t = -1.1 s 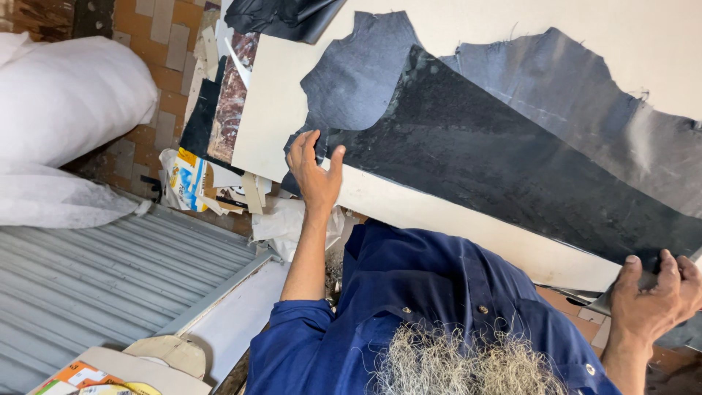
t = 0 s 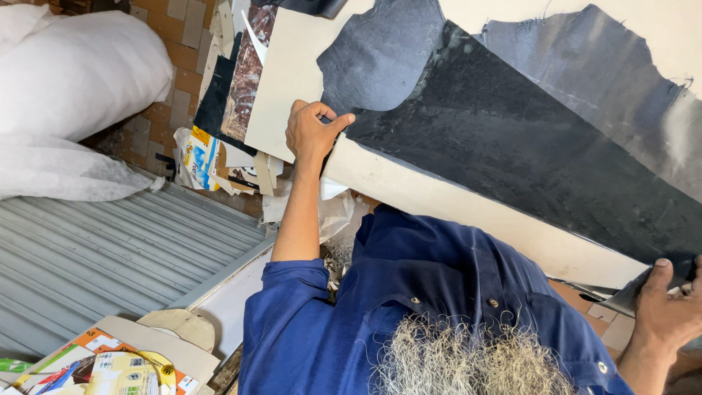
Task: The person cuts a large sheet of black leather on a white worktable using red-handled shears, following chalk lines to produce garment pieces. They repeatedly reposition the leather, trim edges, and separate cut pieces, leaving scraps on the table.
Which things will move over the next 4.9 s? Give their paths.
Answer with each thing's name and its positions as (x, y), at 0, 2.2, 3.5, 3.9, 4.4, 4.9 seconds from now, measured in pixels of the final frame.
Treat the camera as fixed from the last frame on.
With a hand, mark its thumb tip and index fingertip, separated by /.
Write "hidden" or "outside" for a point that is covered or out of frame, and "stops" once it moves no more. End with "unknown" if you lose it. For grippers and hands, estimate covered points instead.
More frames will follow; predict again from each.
black tapered leather template piece: (516, 148) (659, 146) (496, 159) (547, 167) (514, 149) (511, 159)
left hand: (354, 120)/(334, 123) (516, 156)/(511, 149) (320, 100)/(307, 87) (335, 82)/(323, 64) (333, 86)/(312, 52) (325, 120)/(308, 85)

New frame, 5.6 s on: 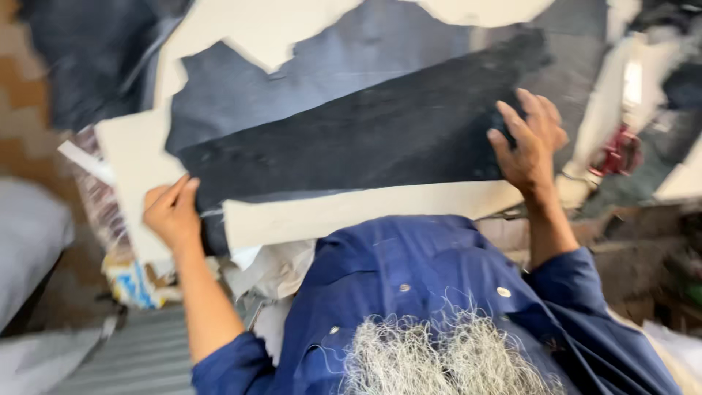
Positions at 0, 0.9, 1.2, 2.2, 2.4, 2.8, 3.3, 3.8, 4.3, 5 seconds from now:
blue-black ragged leather hide: (335, 60) (335, 60) (335, 60) (339, 65) (342, 66) (359, 49) (354, 56) (354, 56) (354, 56) (360, 60)
left hand: (198, 178)/(182, 169) (187, 182)/(177, 181) (379, 137)/(374, 118) (495, 150)/(493, 103) (494, 154)/(491, 106) (498, 142)/(498, 91) (513, 129)/(512, 69) (315, 161)/(291, 123) (327, 160)/(302, 121) (421, 154)/(420, 109)
right hand: (498, 135)/(506, 107) (484, 139)/(498, 111) (534, 34)/(534, 18) (493, 38)/(501, 31) (489, 35)/(501, 30) (518, 22)/(520, 3) (522, 78)/(540, 43) (475, 134)/(485, 98) (518, 114)/(539, 89) (564, 116)/(582, 108)

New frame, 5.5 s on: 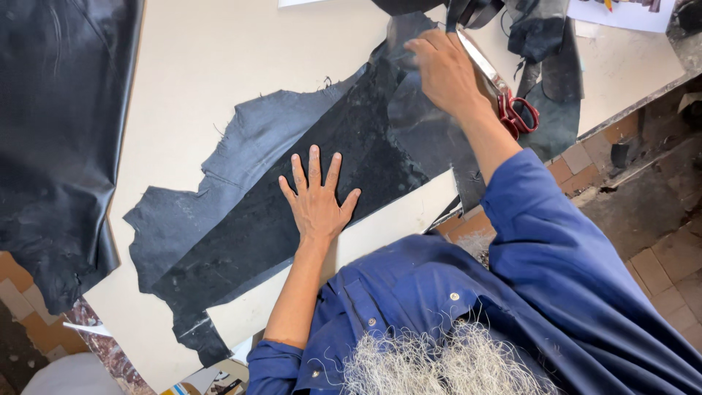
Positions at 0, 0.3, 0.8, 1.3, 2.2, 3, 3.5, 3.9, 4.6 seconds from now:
black tapered leather template piece: (280, 214) (280, 214) (280, 214) (280, 214) (274, 220) (284, 211) (296, 201) stops
red-handled shears: (501, 89) (501, 89) (501, 89) (501, 89) (501, 89) (501, 89) (501, 89) (499, 91) (491, 212)
left hand: (358, 190)/(338, 154) (358, 192)/(338, 155) (359, 197)/(338, 161) (358, 187)/(335, 150) (190, 286)/(150, 273) (191, 294)/(143, 280) (188, 296)/(141, 282) (267, 228)/(256, 214) (361, 165)/(349, 139)
right hand: (417, 54)/(406, 41) (380, 39)/(377, 29) (365, 158)/(349, 121) (375, 167)/(366, 128) (373, 160)/(374, 115) (408, 163)/(403, 140) (410, 166)/(403, 147) (503, 123)/(509, 104) (498, 245)/(498, 250)

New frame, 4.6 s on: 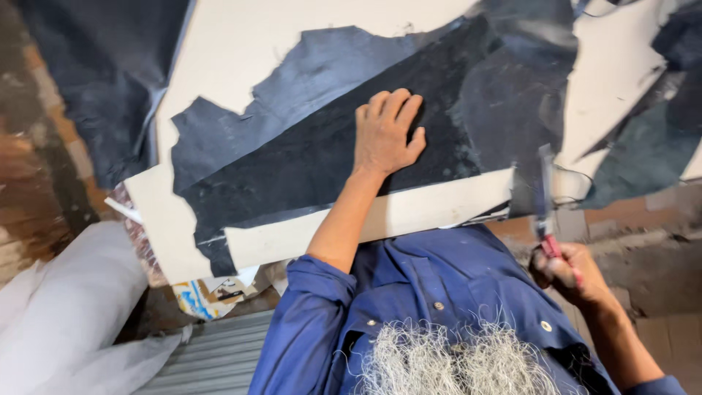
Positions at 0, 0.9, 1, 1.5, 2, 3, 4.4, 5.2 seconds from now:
red-handled shears: (547, 225) (504, 215) (504, 217) (497, 195) (485, 184) (450, 178) (440, 129) (455, 106)
left hand: (421, 131)/(418, 98) (423, 135)/(421, 103) (423, 134)/(421, 104) (425, 133)/(423, 103) (430, 130)/(430, 94) (458, 90)/(484, 57) (457, 91)/(483, 64) (453, 93)/(478, 63)
right hand: (541, 262)/(538, 267) (491, 245)/(505, 255) (490, 246)/(506, 258) (479, 220)/(489, 232) (467, 193)/(472, 208) (438, 174)/(438, 199) (431, 130)/(413, 154) (439, 106)/(417, 133)

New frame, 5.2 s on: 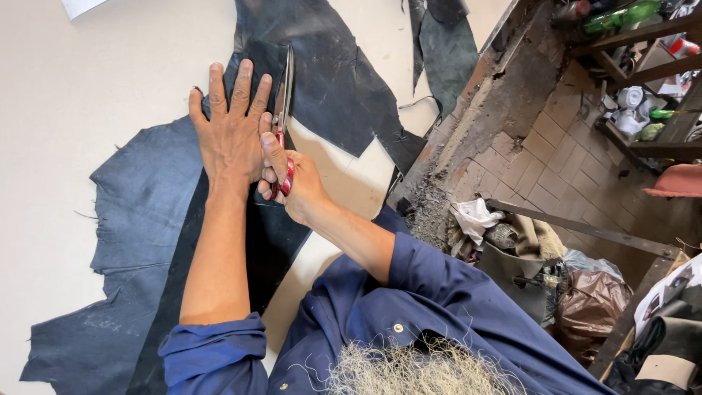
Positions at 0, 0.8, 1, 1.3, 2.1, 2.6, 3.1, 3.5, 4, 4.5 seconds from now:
red-handled shears: (280, 129) (331, 67) (331, 70) (327, 71) (316, 66) (360, 65) outside outside outside outside
black leather offcut: hidden hidden hidden hidden (331, 104) (318, 78) outside stops
left hand: (269, 113)/(266, 76) (262, 119)/(258, 85) (259, 120)/(257, 88) (259, 123)/(257, 89) (258, 124)/(255, 89) (290, 145)/(251, 77) (295, 134)/(256, 60) (286, 142)/(256, 133) (275, 107)/(233, 106) (280, 105)/(240, 111)
right hand: (268, 135)/(271, 168) (345, 86)/(373, 90) (344, 87)/(372, 92) (343, 89)/(371, 91) (329, 100)/(358, 87) (374, 94)/(384, 84) outside (410, 1)/outside outside outside

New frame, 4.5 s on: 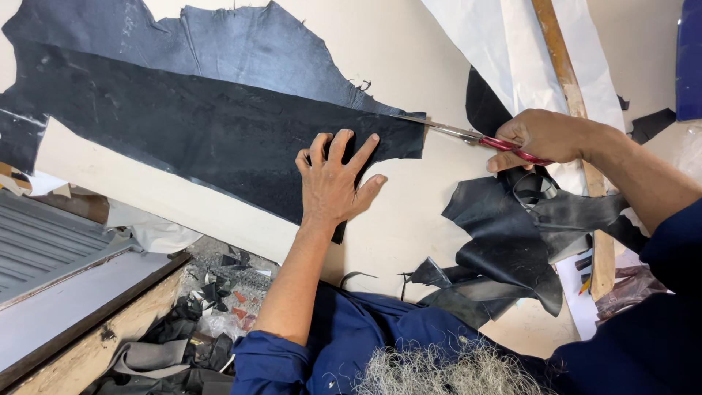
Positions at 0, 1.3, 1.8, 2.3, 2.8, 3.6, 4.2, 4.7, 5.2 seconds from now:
red-handled shears: (478, 138) (446, 129) (428, 124) (409, 120) (392, 115) (405, 107) (382, 109) (367, 105) (344, 102)
left hand: (385, 177)/(373, 141) (383, 174)/(366, 141) (384, 174)/(361, 146) (386, 174)/(362, 146) (387, 173)/(365, 144) (234, 99)/(183, 74) (229, 104)/(184, 80) stops
right hand: (484, 171)/(523, 168) (452, 164)/(496, 155) (432, 161)/(471, 148) (416, 158)/(454, 146) (392, 149)/(430, 140) (413, 142)/(439, 131) (390, 145)/(433, 128) (371, 141)/(415, 127) (347, 137)/(384, 127)

